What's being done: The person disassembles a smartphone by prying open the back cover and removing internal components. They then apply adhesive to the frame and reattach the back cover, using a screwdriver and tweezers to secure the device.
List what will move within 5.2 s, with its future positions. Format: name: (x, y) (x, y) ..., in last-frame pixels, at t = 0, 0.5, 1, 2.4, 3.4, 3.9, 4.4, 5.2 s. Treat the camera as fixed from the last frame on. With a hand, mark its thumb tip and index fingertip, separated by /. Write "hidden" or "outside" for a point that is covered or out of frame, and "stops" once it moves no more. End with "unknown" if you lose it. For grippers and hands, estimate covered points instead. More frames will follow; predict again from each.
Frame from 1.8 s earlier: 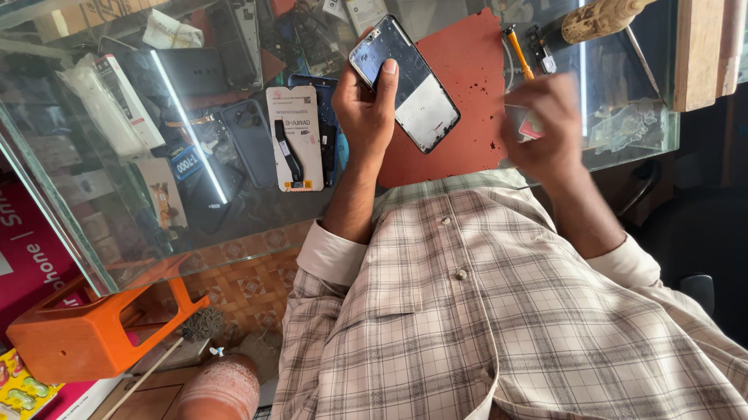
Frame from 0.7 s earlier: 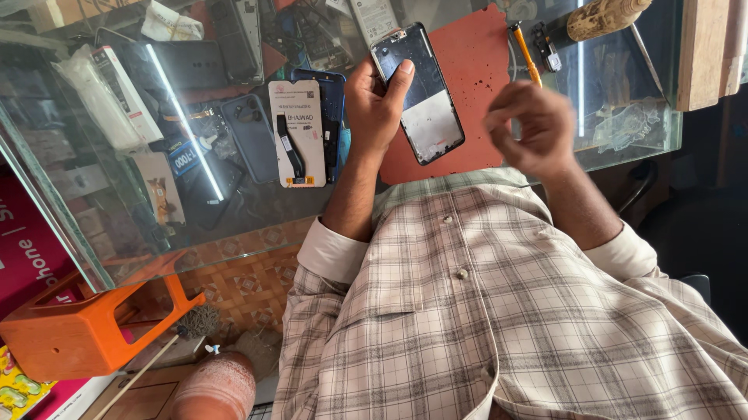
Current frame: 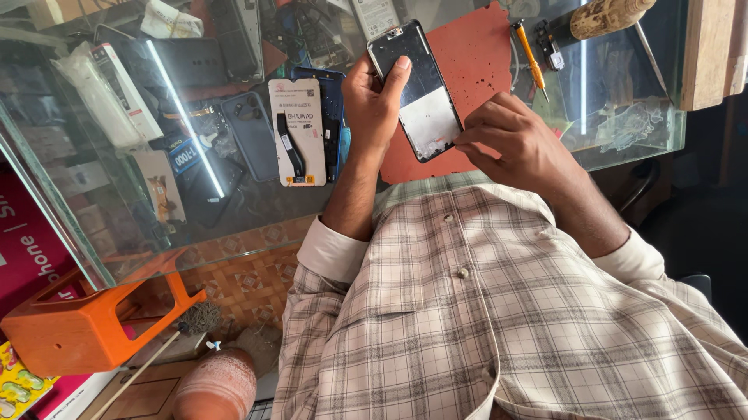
black and silver smartphone frame: (415, 91) (416, 92) (416, 93) (420, 105) (425, 100) stops
small thin metal blade: hidden hidden hidden hidden (510, 68) (440, 52) (437, 51) (437, 77)
left hand: (405, 59)/(404, 53) (406, 60)/(406, 56) (405, 59)/(404, 58) (416, 70)/(413, 47) (420, 62)/(416, 50) stops
right hand: (461, 150)/(462, 141) (507, 111)/(514, 105) (448, 155)/(450, 146) (654, 3)/outside (492, 54)/(486, 43) (435, 48)/(438, 40) (434, 49)/(437, 43) (440, 77)/(447, 74)

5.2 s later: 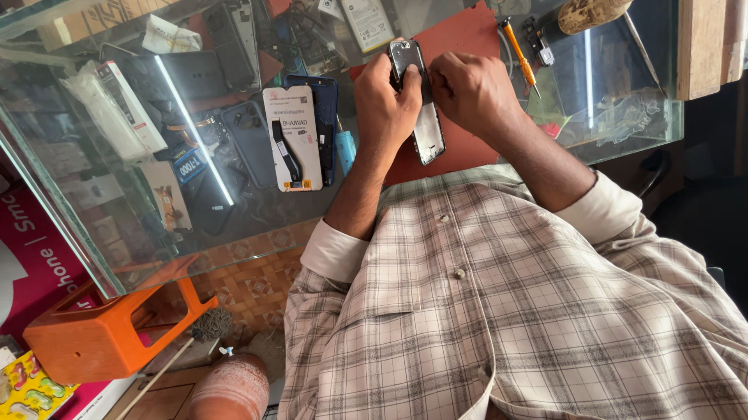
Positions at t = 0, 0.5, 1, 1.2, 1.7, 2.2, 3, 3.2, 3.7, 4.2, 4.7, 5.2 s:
left hand: (413, 66)/(409, 57) (410, 64)/(409, 58) (412, 65)/(407, 49) (414, 65)/(403, 36) stops
right hand: (434, 79)/(441, 76) (445, 124)/(452, 124) (461, 145)/(467, 143) (461, 81)/(465, 78) (424, 56)/(429, 47) (425, 53)/(433, 48) (428, 55)/(437, 51) (426, 55)/(437, 52) (425, 54)/(436, 53) (425, 58)/(435, 55) (426, 58)/(436, 57) (431, 79)/(440, 76)

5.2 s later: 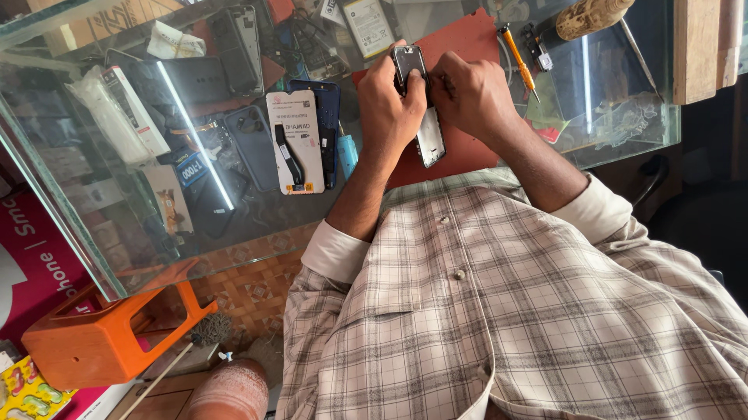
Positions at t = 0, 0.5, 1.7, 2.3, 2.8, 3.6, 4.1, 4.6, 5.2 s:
small thin metal blade: (431, 77) (437, 102) (468, 107) (472, 68) (665, 73) hidden hidden hidden hidden
black tweezers: hidden hidden hidden hidden hidden hidden hidden (443, 62) (432, 49)
right hand: (433, 82)/(442, 79) (441, 110)/(449, 105) (472, 112)/(472, 108) (468, 68)/(473, 67) (665, 34)/(658, 35) unknown

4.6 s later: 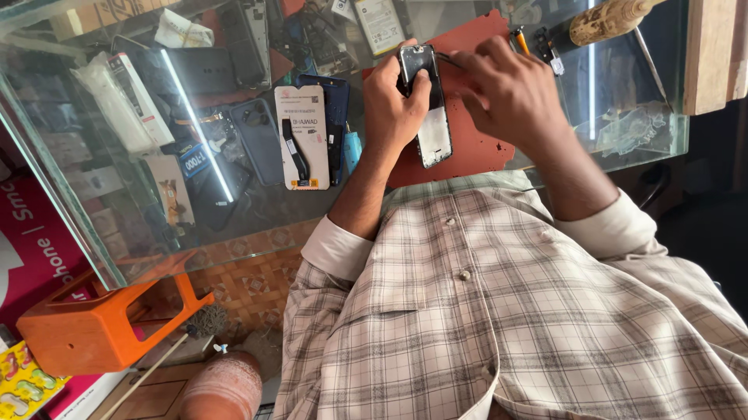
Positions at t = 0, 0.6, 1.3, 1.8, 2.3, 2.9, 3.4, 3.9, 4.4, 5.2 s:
black and silver smartphone frame: (427, 107) (428, 107) (427, 106) (429, 106) (427, 106) (429, 103) (411, 96) stops
black tweezers: (453, 61) (444, 47) (440, 46) hidden hidden hidden (476, 147) (471, 155) (472, 156) (458, 143)
left hand: (421, 70)/(414, 39) (422, 71)/(416, 42) (423, 71)/(416, 42) (423, 71)/(416, 41) (421, 68)/(416, 41) (423, 65)/(417, 38) (394, 61)/(374, 23) (394, 64)/(386, 29) stops
right hand: (473, 88)/(471, 61) (459, 59)/(447, 45) (454, 63)/(443, 44) (450, 66)/(442, 43) (453, 66)/(442, 51) (458, 88)/(444, 71) (478, 154)/(473, 134) (465, 159)/(461, 144) (468, 162)/(462, 147) (468, 160)/(453, 139)

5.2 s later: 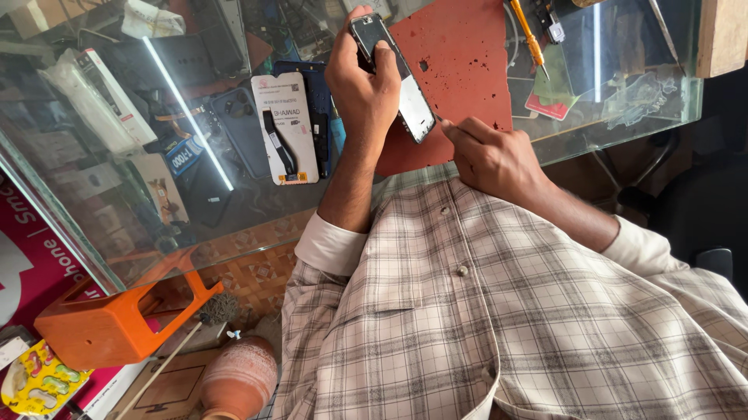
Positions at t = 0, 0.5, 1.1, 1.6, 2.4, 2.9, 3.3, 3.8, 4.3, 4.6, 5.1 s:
black tweezers: (450, 128) (444, 119) (428, 95) (413, 64) hidden hidden (414, 67) hidden hidden hidden hidden
right hand: (461, 146)/(444, 124) (457, 140)/(439, 115) (444, 118)/(426, 92) (426, 85)/(412, 60) (424, 85)/(414, 64) (415, 67)/(404, 46) (420, 80)/(407, 56) (438, 109)/(426, 92) (410, 56)/(398, 33) (408, 53)/(394, 27) (405, 53)/(388, 23)

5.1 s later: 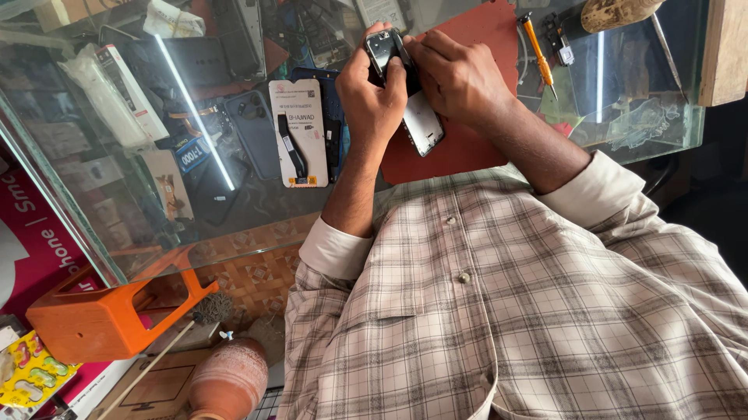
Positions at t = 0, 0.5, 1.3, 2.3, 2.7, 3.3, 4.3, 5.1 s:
right hand: (416, 67)/(402, 39) (419, 72)/(404, 39) (418, 72)/(403, 39) (411, 73)/(403, 32) (411, 72)/(397, 31) (414, 67)/(402, 35) (462, 137)/(444, 126) (456, 136)/(441, 118)

